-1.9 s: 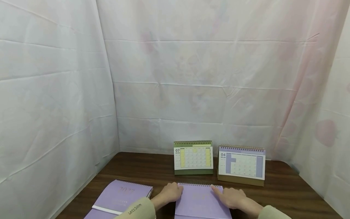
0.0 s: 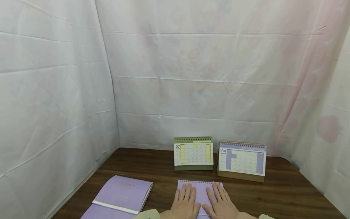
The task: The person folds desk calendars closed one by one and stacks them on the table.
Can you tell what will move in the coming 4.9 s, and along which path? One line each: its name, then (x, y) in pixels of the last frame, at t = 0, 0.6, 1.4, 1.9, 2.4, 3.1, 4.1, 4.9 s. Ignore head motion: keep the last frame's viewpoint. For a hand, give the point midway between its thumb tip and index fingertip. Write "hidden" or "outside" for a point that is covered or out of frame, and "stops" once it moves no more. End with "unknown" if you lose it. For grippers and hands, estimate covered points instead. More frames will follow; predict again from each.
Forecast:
purple desk calendar with purple base: (202, 204) (202, 204) (202, 205) (195, 202) (173, 194) (146, 190) (124, 195) (119, 196)
left hand: (198, 200) (198, 198) (179, 185) (175, 183) (154, 173) (132, 170) (113, 176) (119, 168)
right hand: (206, 200) (206, 198) (223, 190) (218, 191) (199, 180) (173, 176) (152, 180) (162, 173)

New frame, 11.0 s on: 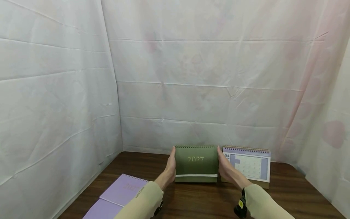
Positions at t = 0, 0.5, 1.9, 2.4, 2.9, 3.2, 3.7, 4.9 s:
green desk calendar: (196, 164) (197, 165) (204, 175) (205, 179) (205, 188) (204, 193) (204, 198) (204, 203)
left hand: (172, 149) (173, 150) (181, 158) (183, 165) (182, 172) (180, 180) (178, 186) unknown
right hand: (219, 148) (220, 148) (226, 157) (228, 162) (221, 169) (218, 178) (220, 181) (218, 186)

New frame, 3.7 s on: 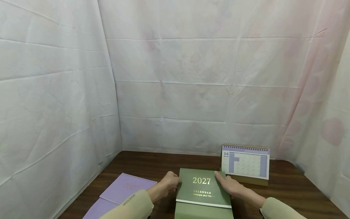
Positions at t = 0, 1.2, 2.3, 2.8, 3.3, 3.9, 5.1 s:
right hand: (220, 179) (217, 185) (206, 192) (205, 194) (205, 194) (206, 195) (222, 192)

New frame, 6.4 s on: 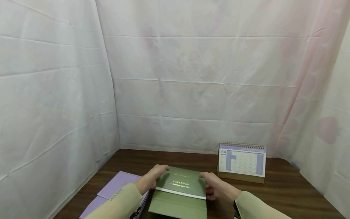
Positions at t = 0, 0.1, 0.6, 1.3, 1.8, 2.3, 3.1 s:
green desk calendar: (181, 192) (177, 192) (159, 191) (139, 191) (127, 191) (123, 193) (123, 196)
left hand: (163, 171) (159, 170) (145, 167) (127, 168) (118, 169) (113, 170) unknown
right hand: (202, 180) (198, 180) (182, 179) (166, 178) (158, 178) (154, 179) (154, 182)

